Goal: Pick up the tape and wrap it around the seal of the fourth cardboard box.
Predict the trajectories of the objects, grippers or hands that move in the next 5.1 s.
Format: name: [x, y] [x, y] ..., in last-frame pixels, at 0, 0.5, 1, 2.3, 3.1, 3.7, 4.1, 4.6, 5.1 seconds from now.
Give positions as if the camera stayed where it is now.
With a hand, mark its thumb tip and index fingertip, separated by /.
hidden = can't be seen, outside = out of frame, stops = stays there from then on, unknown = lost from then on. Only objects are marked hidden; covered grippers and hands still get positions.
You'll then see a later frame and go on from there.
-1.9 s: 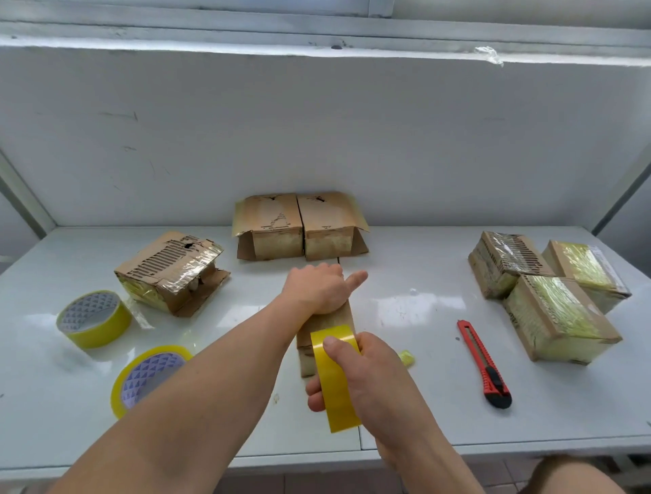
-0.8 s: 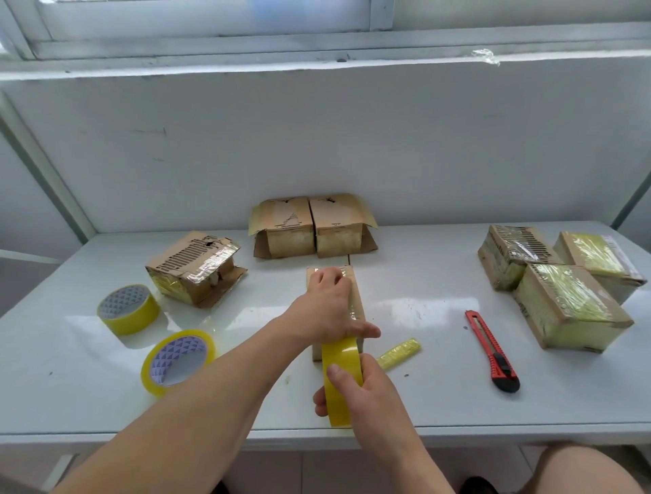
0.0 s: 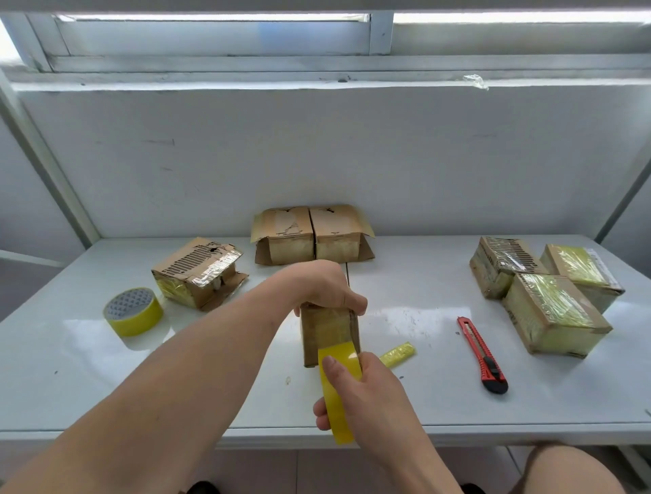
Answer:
small taped cardboard box: [330, 324] [327, 317] [327, 320] [325, 307] [323, 288] [326, 306] [327, 307] [321, 299] [320, 309]
yellow tape roll: [342, 391] [338, 369] [337, 383] [331, 343] [337, 360] [335, 361] [335, 363] [336, 368] [336, 393]
left hand: [363, 312]/[337, 312] [372, 297]/[335, 302] [357, 288]/[331, 300] [359, 282]/[331, 274] [346, 253]/[320, 263] [343, 250]/[324, 257] [343, 272]/[320, 274] [358, 307]/[326, 272] [348, 295]/[324, 294]
right hand: [327, 354]/[330, 369] [324, 332]/[325, 346] [324, 345]/[326, 364] [319, 312]/[318, 328] [323, 328]/[329, 348] [323, 327]/[326, 347] [322, 330]/[325, 347] [324, 339]/[327, 354] [322, 359]/[328, 378]

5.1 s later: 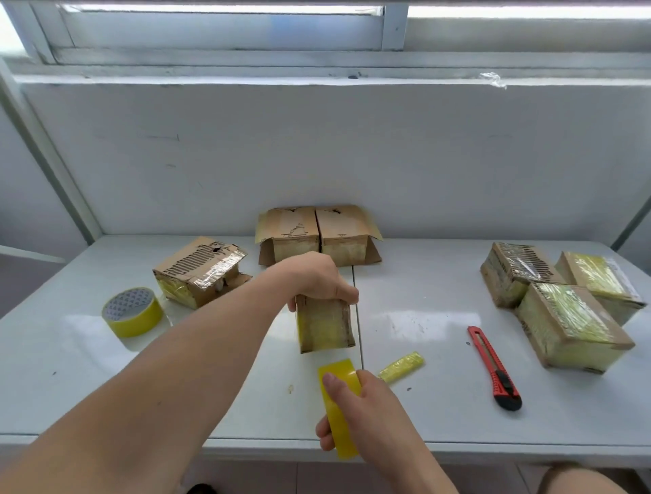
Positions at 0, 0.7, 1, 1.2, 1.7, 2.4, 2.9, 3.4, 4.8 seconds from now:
small taped cardboard box: [325, 316] [325, 322] [325, 323] [324, 321] [319, 313] [322, 324] [323, 330] [323, 314] [325, 300]
yellow tape roll: [342, 407] [337, 375] [338, 390] [337, 384] [333, 380] [336, 389] [337, 390] [333, 381] [337, 383]
blade with yellow taped handle: [399, 369] [399, 369] [399, 369] [399, 369] [399, 369] [399, 369] [399, 369] [399, 369] [388, 378]
left hand: [355, 302]/[330, 300] [352, 271]/[325, 295] [351, 270]/[327, 274] [369, 299]/[328, 281] [350, 278]/[324, 268] [344, 275]/[315, 297] [353, 284]/[322, 281] [348, 297]/[330, 274] [324, 336]/[325, 345]
right hand: [328, 371]/[333, 390] [326, 348]/[327, 361] [327, 356]/[327, 374] [323, 356]/[325, 364] [323, 346]/[319, 362] [326, 347]/[325, 369] [328, 347]/[326, 368] [328, 352]/[321, 366] [401, 378]/[385, 356]

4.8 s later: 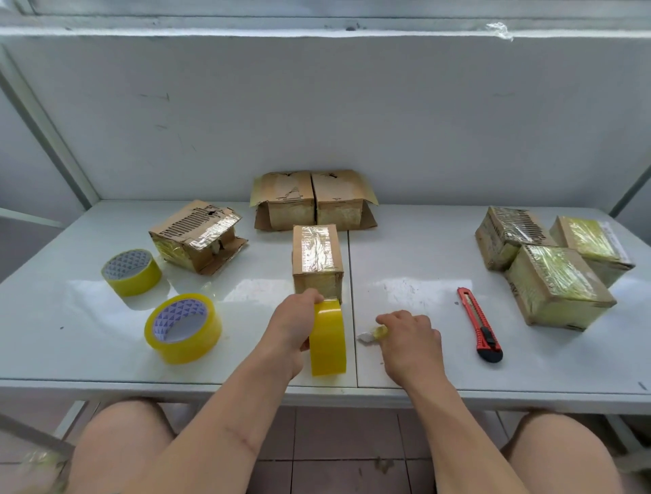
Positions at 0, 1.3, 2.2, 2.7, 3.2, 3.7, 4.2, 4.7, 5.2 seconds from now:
yellow tape roll: [328, 337] [324, 337] [310, 343] [311, 340] [311, 339] [316, 335] [243, 334] [252, 344] [252, 344]
blade with yellow taped handle: [376, 333] [356, 294] [401, 324] stops
left hand: [316, 294]/[317, 302] [322, 295]/[328, 297] [302, 291]/[311, 297] [312, 295]/[321, 289] [311, 301]/[319, 295] [313, 295]/[319, 298] [287, 317]/[288, 313] [320, 208]/[300, 217] [323, 223]/[310, 237]
right hand: [390, 334]/[375, 315] [363, 285]/[357, 289] [317, 273]/[313, 264] [326, 293]/[320, 293] [328, 293]/[324, 300] [322, 298]/[318, 297] [353, 257]/[344, 258] [329, 239]/[337, 251] [327, 248]/[326, 254]

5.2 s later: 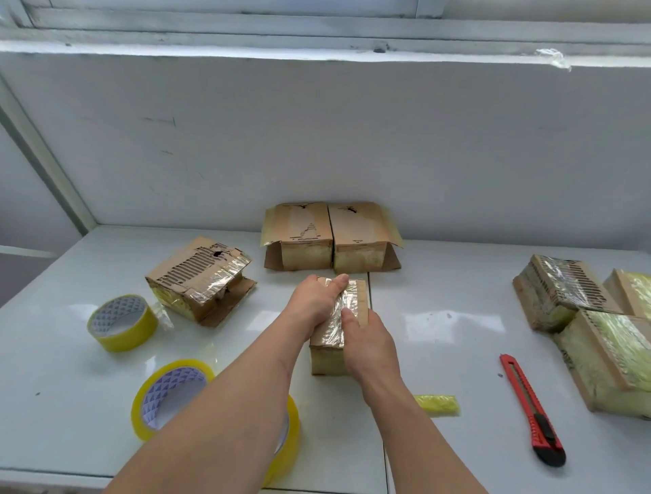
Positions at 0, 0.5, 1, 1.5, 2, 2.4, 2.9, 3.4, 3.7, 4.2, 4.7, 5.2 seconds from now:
small taped cardboard box: [338, 324] [346, 325] [344, 351] [351, 350] [347, 360] [346, 361] [344, 363] [346, 364] [339, 367] [413, 359] [625, 403] outside
cardboard box covered in yellow tape: [610, 362] [610, 362] [610, 362] [610, 362] [610, 362] [610, 362] [610, 362] [610, 362] [610, 362] [610, 362] [610, 362] outside
left hand: [344, 272]/[327, 284] [342, 259]/[333, 275] [383, 291]/[354, 312] [379, 278]/[354, 302] [386, 286]/[360, 307] [385, 287]/[359, 306] [374, 269]/[355, 305] [370, 285]/[346, 312] [362, 288]/[337, 314] [383, 305]/[365, 311] [582, 381]/[544, 372] outside/[623, 373]
right hand: [350, 306]/[348, 310] [362, 320]/[360, 319] [361, 327]/[370, 333] [371, 327]/[376, 331] [375, 332]/[360, 349] [347, 348]/[354, 337] [379, 345]/[374, 343] [360, 346]/[359, 347] [344, 351]/[348, 347] [432, 354]/[429, 335] outside outside

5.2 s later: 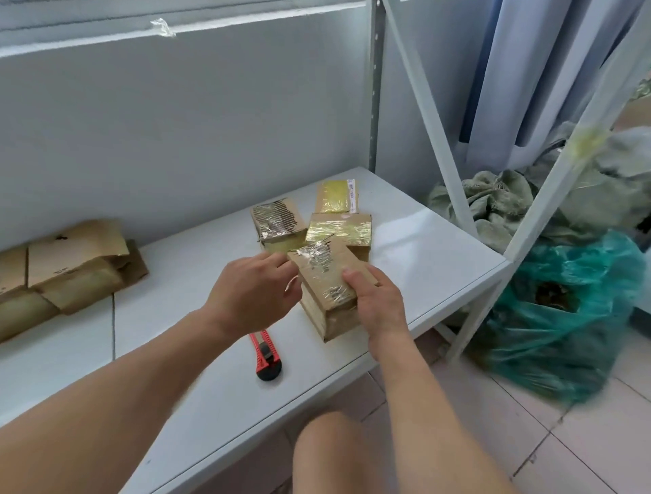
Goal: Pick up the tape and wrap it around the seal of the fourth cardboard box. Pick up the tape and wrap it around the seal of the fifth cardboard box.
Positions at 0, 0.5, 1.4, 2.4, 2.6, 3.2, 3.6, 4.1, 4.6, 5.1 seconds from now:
small taped cardboard box: [332, 285] [302, 278] [315, 280] stops
cardboard box with loose flaps: [81, 265] [81, 265] [73, 259] [50, 408] [66, 405] [58, 409] [44, 417] [55, 413] [66, 417] outside
left hand: [297, 273]/[286, 280] [247, 286]/[236, 296] [58, 301]/[52, 272] outside [10, 361]/[5, 368] [20, 361]/[17, 364] [33, 337]/[38, 362] outside/[17, 357] outside/[39, 375] outside
right hand: [343, 268]/[345, 264] [303, 261]/[326, 242] [77, 276]/[100, 247] [26, 344]/[84, 314] [33, 343]/[62, 333] [28, 349]/[52, 344] [1, 384]/[63, 336] [27, 306]/[70, 324] [20, 328]/[67, 341] outside

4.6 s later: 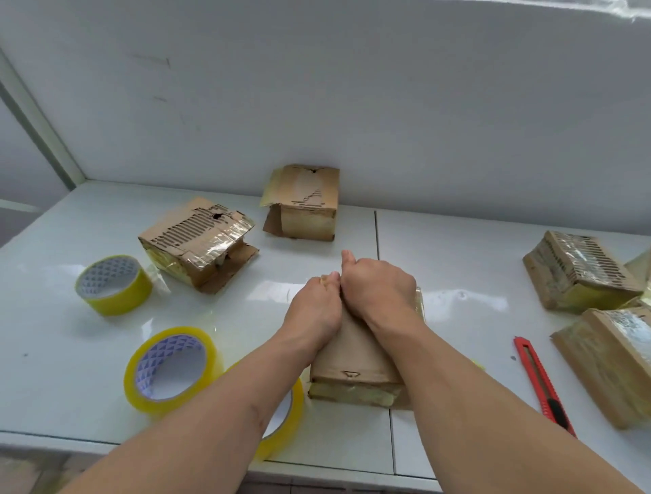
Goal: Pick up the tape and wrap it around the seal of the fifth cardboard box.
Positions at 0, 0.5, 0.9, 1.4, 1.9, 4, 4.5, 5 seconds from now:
yellow tape roll: [264, 409] [264, 409] [254, 395] [332, 295] [390, 299] [389, 374] [386, 448] [374, 468]
cardboard box with loose flaps: [360, 346] [366, 351] [372, 361] [372, 361] [372, 361] [358, 342] [366, 340] [370, 343]
left hand: [329, 271]/[337, 291] [269, 354]/[290, 332] [264, 359]/[276, 348] [306, 255]/[325, 243] [381, 231]/[372, 243] [395, 271]/[366, 288] [396, 271]/[366, 276] [393, 271]/[375, 273]
right hand: [351, 249]/[356, 273] [333, 261]/[346, 291] [336, 313]/[339, 320] [345, 285]/[332, 333] [397, 272]/[365, 288] [379, 324]/[370, 319] [377, 394]/[373, 419] [367, 425]/[367, 451]

